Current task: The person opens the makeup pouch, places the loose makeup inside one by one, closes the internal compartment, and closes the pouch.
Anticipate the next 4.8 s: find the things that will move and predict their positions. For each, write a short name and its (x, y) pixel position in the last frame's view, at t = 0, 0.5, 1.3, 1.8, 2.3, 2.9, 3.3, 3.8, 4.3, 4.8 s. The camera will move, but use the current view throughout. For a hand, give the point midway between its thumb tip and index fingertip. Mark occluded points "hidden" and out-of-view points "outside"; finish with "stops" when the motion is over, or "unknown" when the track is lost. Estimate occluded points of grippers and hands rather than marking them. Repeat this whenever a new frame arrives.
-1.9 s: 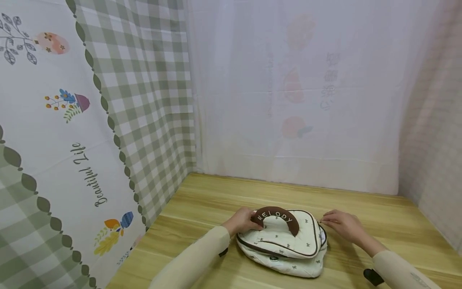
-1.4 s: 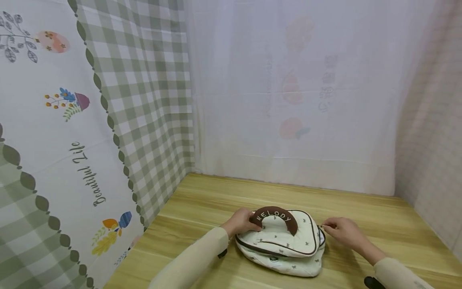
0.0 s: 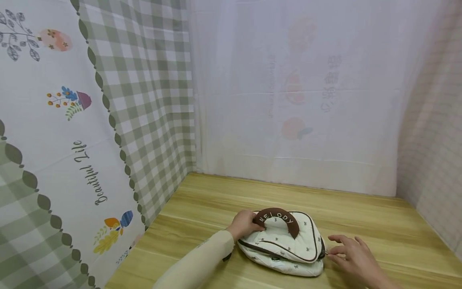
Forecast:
left hand: (266, 231) (266, 230) (263, 237) (271, 250) (276, 257) (272, 216) (282, 217) (286, 223) (286, 223) (282, 224)
right hand: (334, 259) (333, 246) (321, 224) (308, 213) (302, 211) (303, 211) (302, 211) (303, 212) (303, 214) (309, 221)

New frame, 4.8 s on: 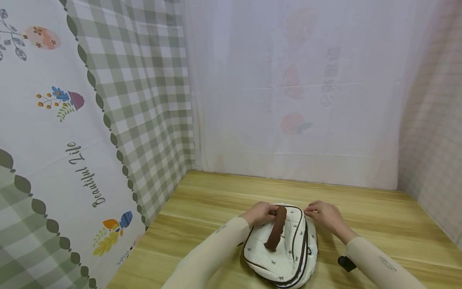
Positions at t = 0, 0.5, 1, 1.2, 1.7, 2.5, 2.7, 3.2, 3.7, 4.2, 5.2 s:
white patterned makeup pouch with brown handle: (281, 245) (281, 245) (281, 245) (281, 244) (281, 244) (284, 242) (285, 239) (287, 234) stops
left hand: (284, 220) (284, 220) (285, 219) (285, 218) (283, 217) (278, 217) (274, 217) (269, 223) (270, 233) (270, 220) (275, 228)
right hand: (311, 216) (316, 223) (318, 232) (318, 234) (316, 250) (324, 273) (329, 260) (332, 233) (327, 217) (324, 212) (328, 215)

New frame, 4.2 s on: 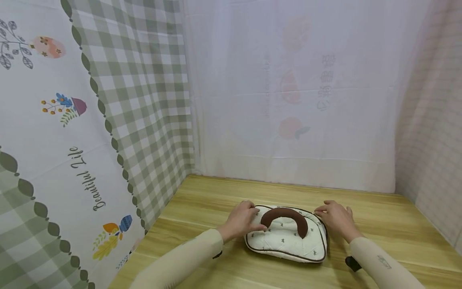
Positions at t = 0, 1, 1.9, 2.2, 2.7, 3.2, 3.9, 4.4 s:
white patterned makeup pouch with brown handle: (286, 234) (285, 233) (287, 234) (287, 235) (286, 234) (284, 231) (280, 232) (279, 243)
left hand: (268, 224) (273, 231) (273, 232) (273, 232) (275, 231) (272, 231) (267, 239) (272, 255)
right hand: (322, 215) (326, 218) (342, 242) (343, 248) (341, 246) (334, 233) (323, 221) (308, 214)

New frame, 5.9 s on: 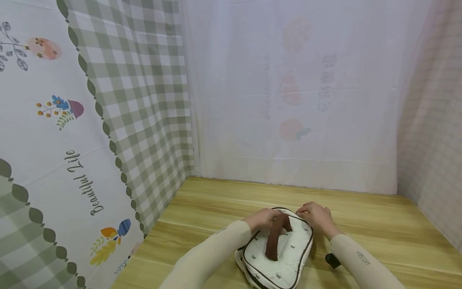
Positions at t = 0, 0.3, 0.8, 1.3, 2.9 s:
white patterned makeup pouch with brown handle: (276, 249) (274, 249) (266, 246) (265, 246) hidden
left hand: (291, 230) (288, 229) (276, 223) (276, 224) unknown
right hand: (303, 216) (305, 217) (308, 230) (309, 232) unknown

